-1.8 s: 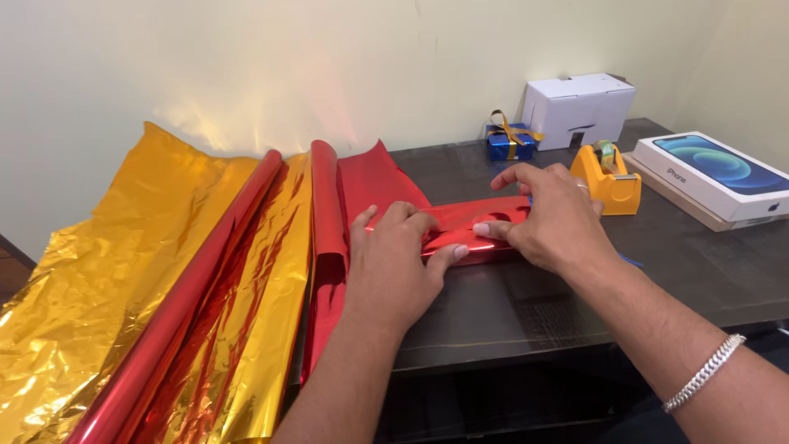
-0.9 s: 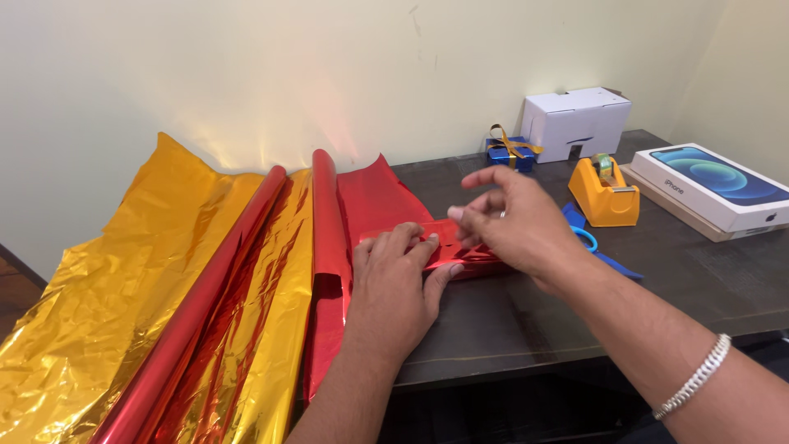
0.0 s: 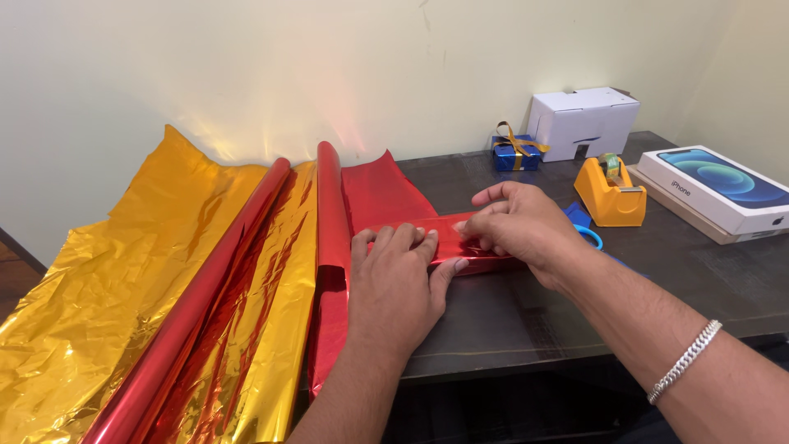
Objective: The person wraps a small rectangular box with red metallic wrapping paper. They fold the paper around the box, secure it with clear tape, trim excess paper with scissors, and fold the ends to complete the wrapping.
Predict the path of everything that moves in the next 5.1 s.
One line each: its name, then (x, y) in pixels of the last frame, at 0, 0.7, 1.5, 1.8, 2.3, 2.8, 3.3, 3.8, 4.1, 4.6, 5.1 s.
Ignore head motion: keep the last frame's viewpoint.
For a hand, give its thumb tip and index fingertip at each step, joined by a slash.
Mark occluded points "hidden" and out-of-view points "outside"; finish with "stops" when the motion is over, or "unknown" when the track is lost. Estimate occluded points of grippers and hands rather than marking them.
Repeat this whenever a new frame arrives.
right hand: (464, 232)/(475, 206) (454, 232)/(463, 237) (456, 237)/(477, 239) (457, 241)/(474, 224) (497, 242)/(469, 239) (611, 180)/(641, 186) (609, 183)/(645, 197) (613, 165)/(645, 188) (629, 170)/(643, 182) (641, 156)/(649, 171) (612, 149)/(618, 164)

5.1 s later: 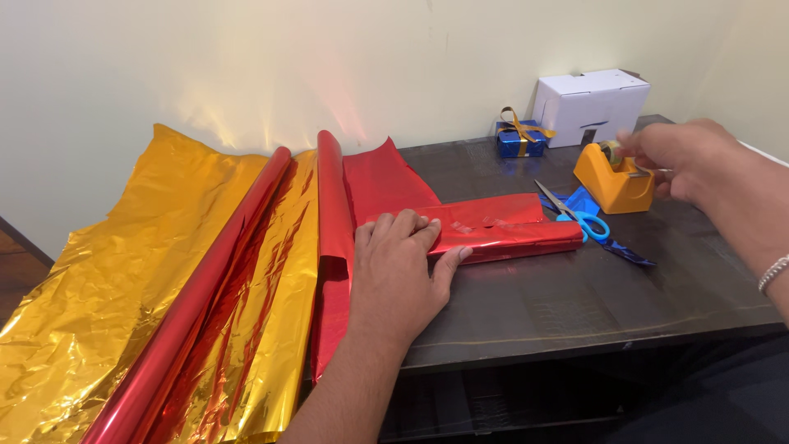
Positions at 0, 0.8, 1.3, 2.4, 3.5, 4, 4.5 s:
piece of clear tape: hidden (628, 156) (635, 159) (634, 205) (478, 180) (486, 177) (478, 160)
left hand: (463, 253)/(435, 228) (462, 254)/(434, 227) (462, 256)/(434, 228) (436, 259)/(435, 227) (456, 258)/(442, 224) stops
right hand: (619, 135)/(625, 151) (639, 154)/(650, 155) (653, 159)/(659, 162) (641, 208)/(646, 212) (484, 261)/(474, 181) (488, 258)/(486, 175) (473, 199)/(482, 166)

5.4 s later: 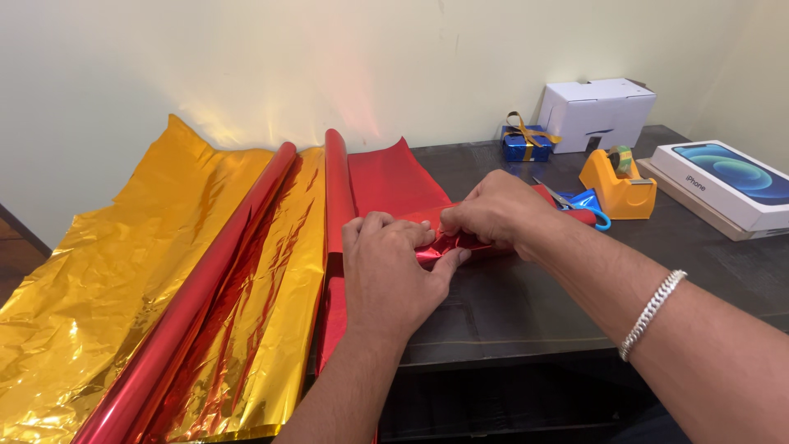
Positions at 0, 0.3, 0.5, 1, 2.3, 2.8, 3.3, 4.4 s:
red foil roll with loose sheet: (343, 223) (343, 223) (343, 223) (343, 223) (343, 223) (343, 223) (363, 227) (392, 245)
left hand: (466, 255)/(430, 236) (466, 256)/(430, 242) (464, 255)/(428, 244) (464, 256)/(428, 241) (462, 256)/(430, 242) (412, 226)/(397, 193) (354, 191)/(339, 175) (446, 215)/(415, 203)
right hand: (446, 227)/(461, 236) (447, 227)/(464, 231) (448, 226)/(463, 229) (449, 229)/(477, 234) (494, 263)/(493, 239) (488, 262)/(493, 213) (480, 263)/(488, 221) (512, 246)/(543, 224)

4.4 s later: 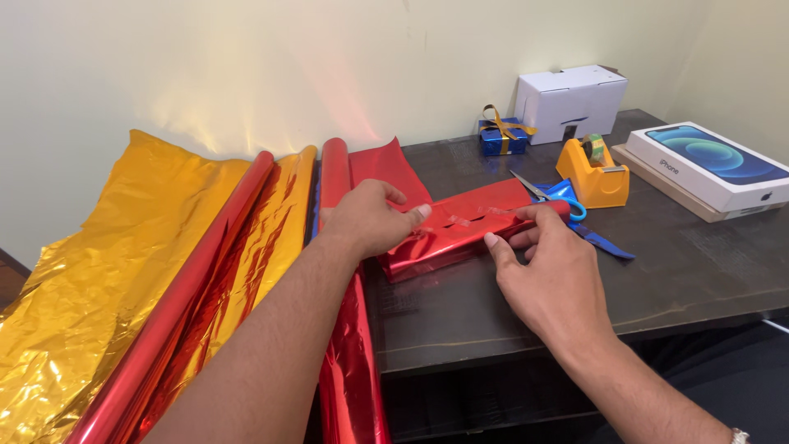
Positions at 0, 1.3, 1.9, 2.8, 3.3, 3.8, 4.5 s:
box wrapped in red foil: (466, 226) (471, 185) (474, 136) (328, 176) (312, 175) (301, 179) (291, 173)
blue-handled scissors: (547, 199) hidden hidden (480, 210) (493, 230) (510, 209) (445, 237)
left hand: (426, 214)/(396, 203) (460, 190)/(439, 154) (461, 142)/(484, 190) (324, 149)/(322, 156) (348, 153)/(298, 158) (345, 158)/(287, 170) (368, 147)/(275, 176)
right hand: (491, 240)/(522, 216) (505, 178)/(526, 144) (493, 136)/(502, 131) (487, 213)/(499, 214) (516, 238)/(521, 224) (502, 236)/(501, 224) (445, 248)/(428, 276)

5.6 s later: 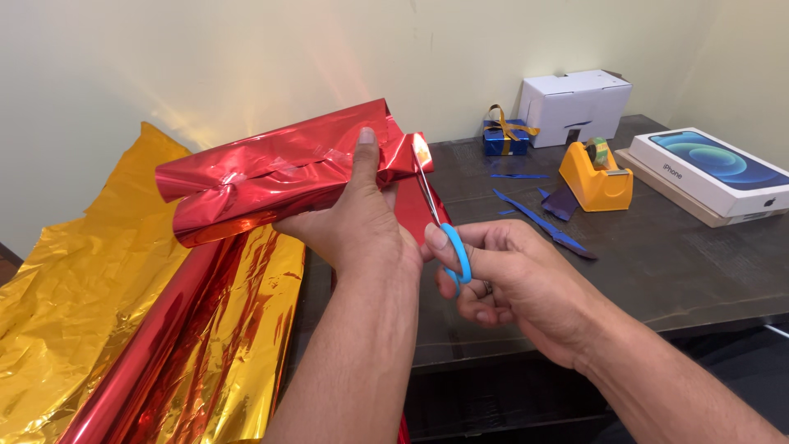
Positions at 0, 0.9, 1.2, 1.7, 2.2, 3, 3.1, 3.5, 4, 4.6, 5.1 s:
box wrapped in red foil: (286, 174) (285, 173) (287, 170) (288, 170) (305, 179) (317, 179) (321, 179) (323, 179) (336, 178) (342, 181) (344, 181)
blue-handled scissors: (441, 228) (439, 229) (439, 228) (439, 225) (443, 222) (453, 214) (454, 212) (457, 218) (463, 207) (469, 206) (470, 202)
left hand: (370, 144)/(275, 180) (369, 143)/(277, 180) (372, 144)/(278, 183) (373, 144)/(281, 176) (382, 151)/(298, 185) (391, 152)/(311, 177) (394, 153)/(314, 177) (399, 153)/(311, 173) (410, 158)/(317, 179) (419, 155)/(327, 184) (419, 157)/(333, 184)
right hand: (433, 236)/(429, 271) (428, 246)/(432, 280) (429, 241)/(441, 277) (428, 242)/(429, 272) (437, 235)/(448, 273) (446, 223)/(438, 257) (447, 221)/(441, 254) (444, 232)/(446, 262) (449, 213)/(454, 249) (454, 212)/(460, 247) (453, 204)/(465, 240)

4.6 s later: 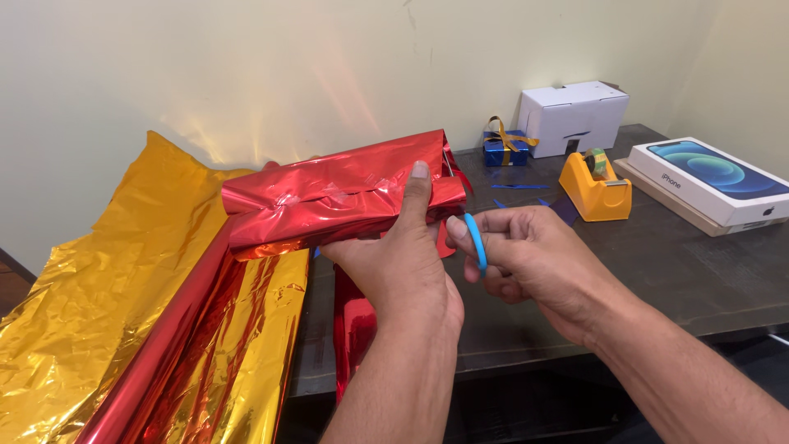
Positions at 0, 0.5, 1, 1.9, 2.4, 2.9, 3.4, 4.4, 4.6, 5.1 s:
box wrapped in red foil: (343, 194) (345, 193) (347, 202) (314, 177) (323, 176) (331, 182) (330, 184) (413, 148) (438, 123) (484, 104)
blue-handled scissors: (467, 217) (468, 213) (466, 214) (479, 192) (479, 193) (479, 192) (493, 187) (545, 254) stops
left hand: (417, 167)/(328, 196) (417, 170)/(334, 196) (409, 170)/(330, 166) (413, 186)/(311, 167) (422, 188)/(315, 166) (421, 186)/(326, 166) (418, 184)/(326, 166) (438, 135)/(431, 137) (455, 122)/(463, 120) (554, 165)/(576, 206)
right hand: (453, 223)/(460, 257) (452, 215)/(464, 250) (451, 226)/(457, 252) (494, 179)/(462, 227) (486, 186)/(465, 226) (481, 187)/(469, 231) (485, 186)/(477, 217) (489, 188)/(486, 166) (489, 168)/(484, 130) (564, 59)/(554, 35)

